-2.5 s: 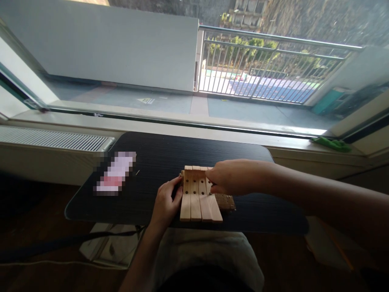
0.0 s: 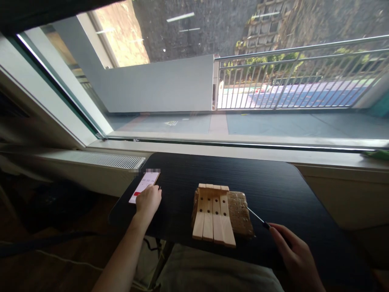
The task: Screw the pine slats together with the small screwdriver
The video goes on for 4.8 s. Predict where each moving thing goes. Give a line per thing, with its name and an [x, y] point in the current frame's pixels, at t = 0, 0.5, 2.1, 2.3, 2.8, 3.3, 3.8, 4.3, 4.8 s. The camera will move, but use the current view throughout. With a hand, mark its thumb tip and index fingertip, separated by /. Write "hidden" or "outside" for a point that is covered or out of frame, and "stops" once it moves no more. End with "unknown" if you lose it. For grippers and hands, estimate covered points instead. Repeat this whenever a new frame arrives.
small black-handled screwdriver: [265, 224] [263, 224] [244, 247] [245, 246] [239, 245] [249, 234] [258, 224] [252, 219] [251, 216]
small metal screw: hidden [173, 190] [216, 218] [217, 217] [216, 218] [225, 211] [232, 206] [226, 204] [225, 203]
left hand: [159, 189]/[158, 191] [172, 191]/[171, 191] [219, 223]/[222, 222] [220, 221]/[223, 222] [221, 222]/[227, 222] [200, 204]/[203, 203] [193, 202]/[193, 196] [193, 203]/[195, 199] [194, 204]/[195, 200]
right hand: [268, 229]/[265, 229] [268, 226]/[263, 227] [255, 261]/[245, 245] [254, 260]/[245, 244] [249, 255]/[237, 246] unknown

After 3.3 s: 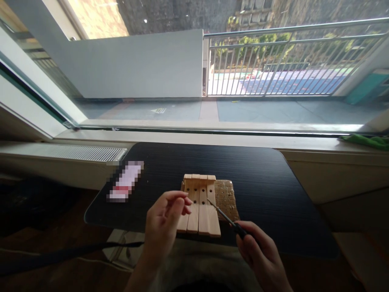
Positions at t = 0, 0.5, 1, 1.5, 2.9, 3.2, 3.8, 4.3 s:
small black-handled screwdriver: [235, 221] [243, 211] [238, 207] [237, 204] [229, 182] [224, 178] [219, 172] [210, 170]
small metal screw: [211, 202] [219, 196] [214, 194] [213, 193] [211, 189] [210, 189] [210, 187] [208, 186]
left hand: [183, 199]/[187, 197] [179, 194]/[179, 187] [179, 195]/[182, 190] stops

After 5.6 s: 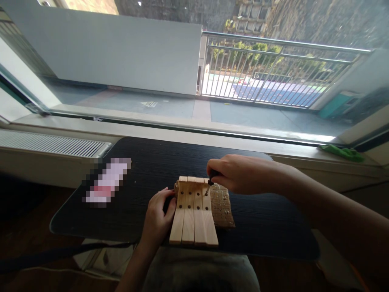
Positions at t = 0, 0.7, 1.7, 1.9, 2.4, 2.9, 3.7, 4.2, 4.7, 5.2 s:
small black-handled screwdriver: [211, 178] [211, 178] [209, 179] [208, 180] [209, 180] [211, 181] [207, 187] [207, 183] [210, 181] [207, 182]
right hand: [215, 180]/[215, 181] [208, 180]/[221, 185] [209, 180]/[202, 178] [209, 181]/[206, 182] [204, 183]/[215, 188] [206, 185]/[209, 183] [205, 186]/[210, 190] [201, 186]/[206, 184] [208, 184]/[213, 188] [205, 187]/[212, 190]

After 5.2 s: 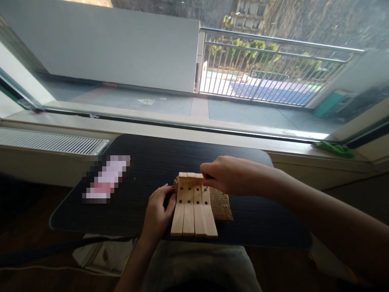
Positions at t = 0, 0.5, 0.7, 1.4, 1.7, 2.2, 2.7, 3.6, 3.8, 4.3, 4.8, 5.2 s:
right hand: [205, 181]/[212, 184] [206, 180]/[211, 183] [209, 178]/[213, 182] [209, 178]/[209, 178] [208, 179]/[210, 180] [204, 177]/[212, 176] [206, 175]/[207, 176] [199, 178]/[186, 170] [198, 177]/[189, 172] [204, 171]/[191, 161] [210, 172]/[195, 162] [211, 174]/[197, 167]

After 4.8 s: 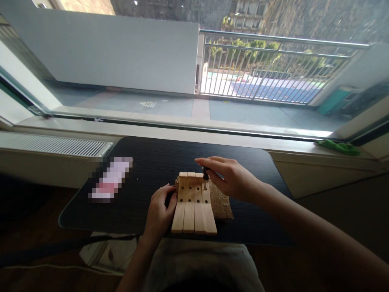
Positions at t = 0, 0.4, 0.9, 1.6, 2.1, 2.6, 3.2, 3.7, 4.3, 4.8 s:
small black-handled screwdriver: [205, 174] [207, 176] [206, 175] [204, 174] [210, 173] [211, 174] [210, 175] [210, 173] [213, 175] [215, 175]
left hand: [174, 194]/[176, 190] [174, 194]/[176, 189] [174, 194]/[176, 189] [174, 194]/[175, 189] [174, 194]/[175, 189] [174, 194]/[175, 189] [174, 194]/[175, 189] [174, 194]/[175, 189] [165, 205]/[164, 194] outside/[218, 290]
right hand: [208, 171]/[193, 162] [209, 173]/[195, 167] [210, 172]/[196, 161] [207, 176]/[194, 165] [212, 175]/[201, 163] [214, 177]/[204, 161] [212, 178]/[202, 165] [209, 176]/[201, 164] [213, 177]/[205, 165] [216, 177]/[207, 165]

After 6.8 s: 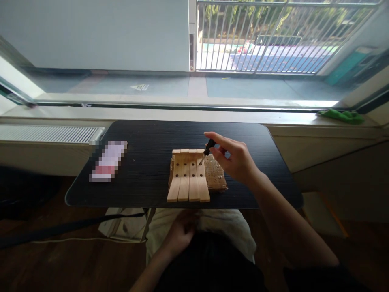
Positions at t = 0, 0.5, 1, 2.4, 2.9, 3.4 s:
small black-handled screwdriver: [208, 148] [207, 148] [206, 148] [202, 146] [201, 145] [209, 137]
small metal screw: [200, 164] [199, 165] [197, 165] [198, 161] [199, 159] [205, 150]
left hand: [190, 221]/[195, 214] [163, 269]/[182, 254] [154, 248]/[155, 244] [167, 163]/[167, 157] [175, 156]/[177, 151] [179, 150]/[182, 144]
right hand: [214, 149]/[202, 135] [211, 151]/[201, 135] [212, 151]/[203, 134] [208, 145]/[192, 135] [206, 144]/[192, 133] [212, 136]/[201, 124]

